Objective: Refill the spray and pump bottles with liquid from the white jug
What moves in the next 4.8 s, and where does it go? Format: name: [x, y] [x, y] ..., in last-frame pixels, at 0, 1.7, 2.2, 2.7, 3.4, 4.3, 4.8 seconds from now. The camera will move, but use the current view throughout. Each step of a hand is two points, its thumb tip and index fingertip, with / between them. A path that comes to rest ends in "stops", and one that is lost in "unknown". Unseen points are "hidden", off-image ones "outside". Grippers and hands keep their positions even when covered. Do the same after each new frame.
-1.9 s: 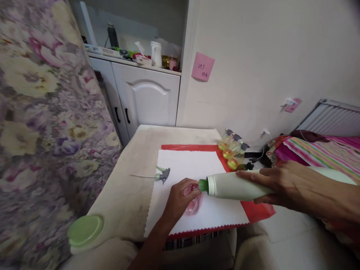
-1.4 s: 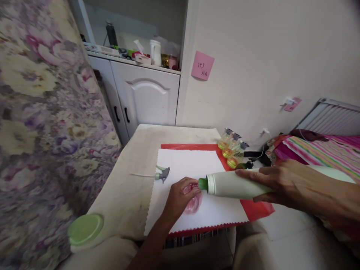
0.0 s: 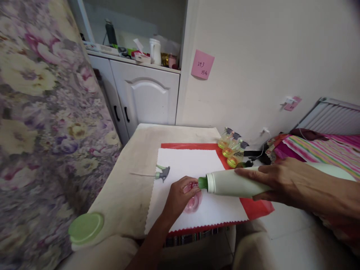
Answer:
white jug with green spout: [268, 184] hidden [268, 190] [257, 207] [197, 151] [193, 151] [193, 151]
left hand: [200, 189]/[201, 185] [199, 189]/[201, 185] [199, 189]/[201, 185] [199, 190]/[200, 185] [198, 192]/[198, 185] [197, 193]/[198, 184] [194, 206]/[195, 182]

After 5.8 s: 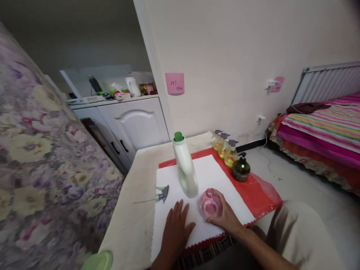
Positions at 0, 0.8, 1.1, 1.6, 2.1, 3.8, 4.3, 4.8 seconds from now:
right hand: [209, 221]/[213, 190] [243, 196]/[238, 185] [264, 183]/[264, 180] [265, 186]/[265, 189] [264, 188]/[262, 191] unknown

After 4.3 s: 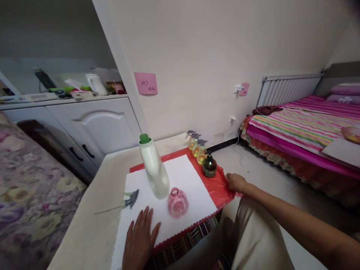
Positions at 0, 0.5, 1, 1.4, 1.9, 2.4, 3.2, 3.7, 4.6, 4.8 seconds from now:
gray and green trigger spray head with tube: [130, 200] [130, 200] [130, 200] [130, 200] [130, 200] [128, 205] [123, 205] [136, 190] [171, 193] [170, 194]
left hand: [157, 225]/[152, 210] [157, 226]/[153, 211] [158, 225]/[153, 211] [155, 228]/[154, 214] [151, 250]/[152, 234] [121, 220]/[124, 207] [124, 213]/[122, 204] [146, 195]/[142, 187] [176, 198]/[173, 192] [176, 198]/[173, 192]
right hand: [226, 185]/[227, 181] [226, 188]/[227, 185] [222, 184]/[223, 182] [202, 210]/[200, 204] [182, 224]/[179, 193] stops

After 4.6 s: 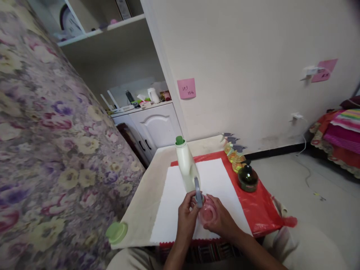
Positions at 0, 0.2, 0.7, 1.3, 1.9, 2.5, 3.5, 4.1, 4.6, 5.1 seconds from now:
right hand: [209, 225]/[208, 196] [209, 225]/[208, 195] [207, 226]/[207, 195] [209, 226]/[207, 196] [209, 226]/[208, 196] [206, 226]/[208, 194] [206, 202]/[203, 196] [207, 203]/[202, 193] [210, 204]/[204, 193] [210, 205]/[204, 193]

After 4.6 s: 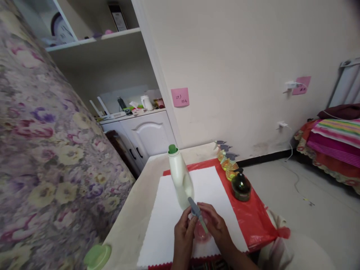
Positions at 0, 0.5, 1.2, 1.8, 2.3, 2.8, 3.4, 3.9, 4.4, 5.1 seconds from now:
left hand: [197, 216]/[195, 207] [196, 219]/[193, 207] [197, 221]/[195, 210] [200, 229]/[193, 210] stops
right hand: [205, 219]/[198, 207] [204, 220]/[198, 207] [198, 216]/[191, 206] [197, 218]/[194, 206] [197, 220]/[194, 208] [197, 219]/[193, 207] stops

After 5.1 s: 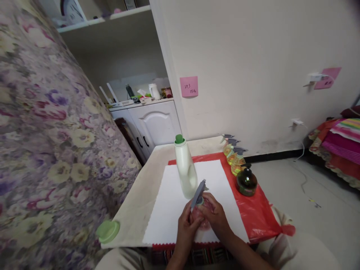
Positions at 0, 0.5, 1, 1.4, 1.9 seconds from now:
right hand: [200, 206]/[198, 196] [200, 205]/[196, 197] [199, 211]/[200, 196] [200, 233]/[203, 196] [201, 229]/[205, 199]

